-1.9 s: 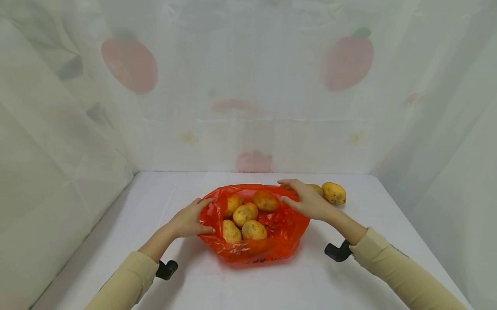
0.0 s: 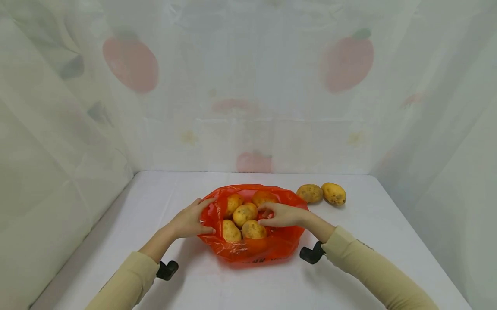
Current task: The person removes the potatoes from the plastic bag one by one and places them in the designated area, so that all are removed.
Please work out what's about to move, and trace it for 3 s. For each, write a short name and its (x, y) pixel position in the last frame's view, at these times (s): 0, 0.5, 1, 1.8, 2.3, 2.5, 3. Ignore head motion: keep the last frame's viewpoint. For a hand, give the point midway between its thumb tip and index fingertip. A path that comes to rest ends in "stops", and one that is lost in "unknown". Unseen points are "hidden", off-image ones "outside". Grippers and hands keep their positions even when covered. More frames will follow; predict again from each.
yellow potato: (254, 232) (254, 232) (254, 231) (255, 230) (259, 225) (260, 223) (266, 215)
right hand: (253, 218) (249, 223) (248, 228) (248, 229) (252, 220) (253, 217) (260, 208)

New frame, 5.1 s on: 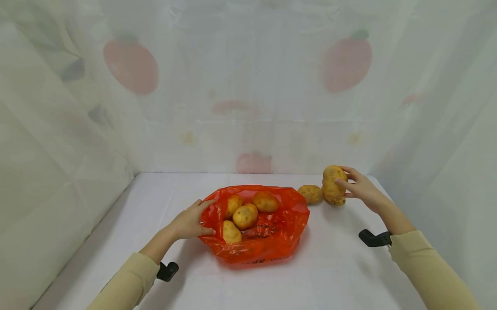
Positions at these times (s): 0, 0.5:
yellow potato: (335, 182) (345, 182)
right hand: (334, 174) (344, 175)

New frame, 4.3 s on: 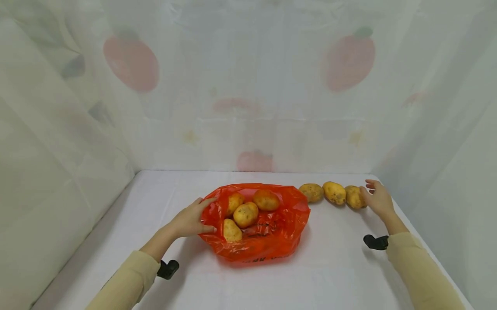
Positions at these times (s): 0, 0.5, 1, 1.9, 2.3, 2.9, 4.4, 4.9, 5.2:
right hand: (361, 184) (354, 177) (340, 171) (302, 178) (289, 186) (269, 200) (239, 223) (233, 227) (230, 228)

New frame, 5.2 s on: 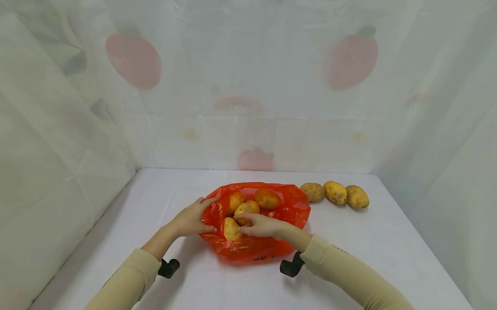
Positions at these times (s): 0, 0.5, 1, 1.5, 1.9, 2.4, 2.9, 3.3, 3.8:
yellow potato: (233, 229) (233, 229) (233, 230) (233, 231) (235, 231) (240, 228) (249, 221) (256, 217) (269, 207)
right hand: (230, 226) (225, 227) (224, 230) (225, 231) (228, 230) (234, 224) (242, 217) (249, 211) (265, 200)

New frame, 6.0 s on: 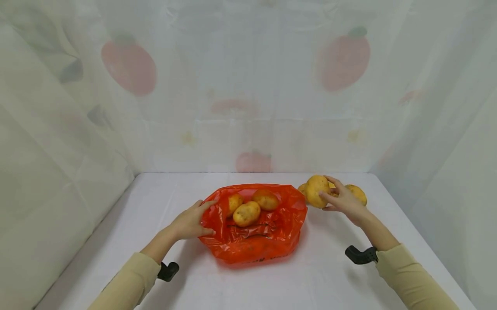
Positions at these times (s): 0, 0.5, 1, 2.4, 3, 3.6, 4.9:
yellow potato: (318, 191) (316, 202) (314, 210) stops
right hand: (317, 186) (315, 196) (312, 204) (309, 207) (312, 205) (316, 197) (293, 177)

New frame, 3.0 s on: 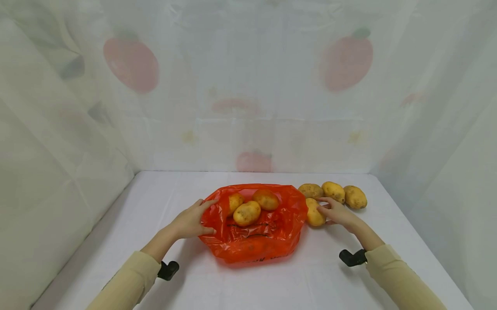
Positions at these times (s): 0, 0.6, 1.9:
right hand: (312, 205) (317, 197) (295, 177)

